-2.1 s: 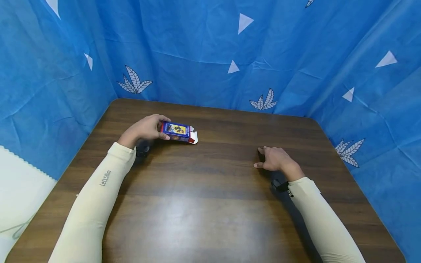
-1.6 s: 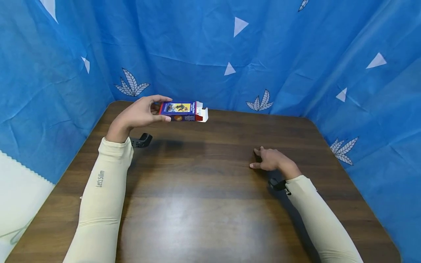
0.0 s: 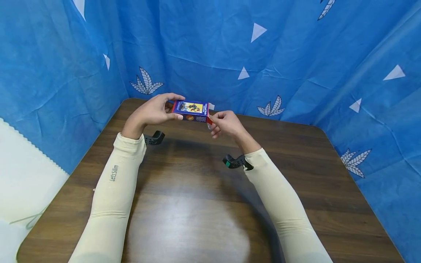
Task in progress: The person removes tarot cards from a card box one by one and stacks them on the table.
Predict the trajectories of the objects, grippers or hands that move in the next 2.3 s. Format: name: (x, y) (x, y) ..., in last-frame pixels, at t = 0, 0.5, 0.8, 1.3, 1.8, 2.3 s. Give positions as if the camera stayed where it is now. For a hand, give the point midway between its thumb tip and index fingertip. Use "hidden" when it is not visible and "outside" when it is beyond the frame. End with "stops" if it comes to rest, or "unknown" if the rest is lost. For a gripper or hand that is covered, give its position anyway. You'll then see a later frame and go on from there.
tarot card with blue figure: hidden hidden (210, 115) (211, 114) (214, 112) (218, 109)
right hand: (208, 120) (210, 124) (214, 123) (214, 122) (223, 112) (231, 109)

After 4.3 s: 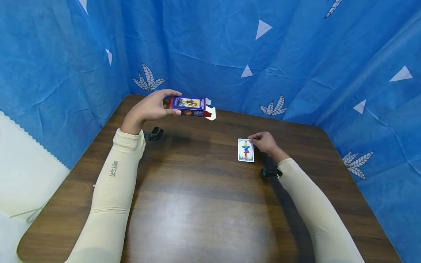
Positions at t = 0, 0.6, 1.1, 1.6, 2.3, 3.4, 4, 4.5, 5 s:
right hand: (251, 139) (250, 141) (249, 142) (249, 142) (249, 143) (235, 122) (211, 106) (205, 114) (207, 119)

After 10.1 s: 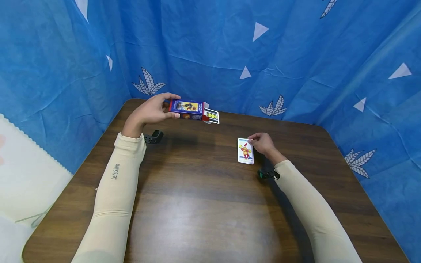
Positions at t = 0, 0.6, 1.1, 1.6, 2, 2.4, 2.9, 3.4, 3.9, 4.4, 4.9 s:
tarot card with dark multicolored picture: (210, 116) (211, 116) (211, 116) (212, 116) (214, 118) (215, 118) (216, 120) (216, 118) (214, 109) (208, 105) (206, 104)
right hand: (250, 141) (250, 142) (249, 142) (249, 142) (249, 142) (232, 123) (220, 118) (219, 111) (221, 98) (215, 102) (207, 108)

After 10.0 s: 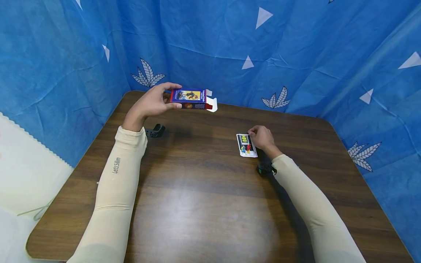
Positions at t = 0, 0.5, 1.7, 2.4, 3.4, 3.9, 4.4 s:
right hand: (251, 132) (248, 129) (240, 137) (242, 138) (241, 138) stops

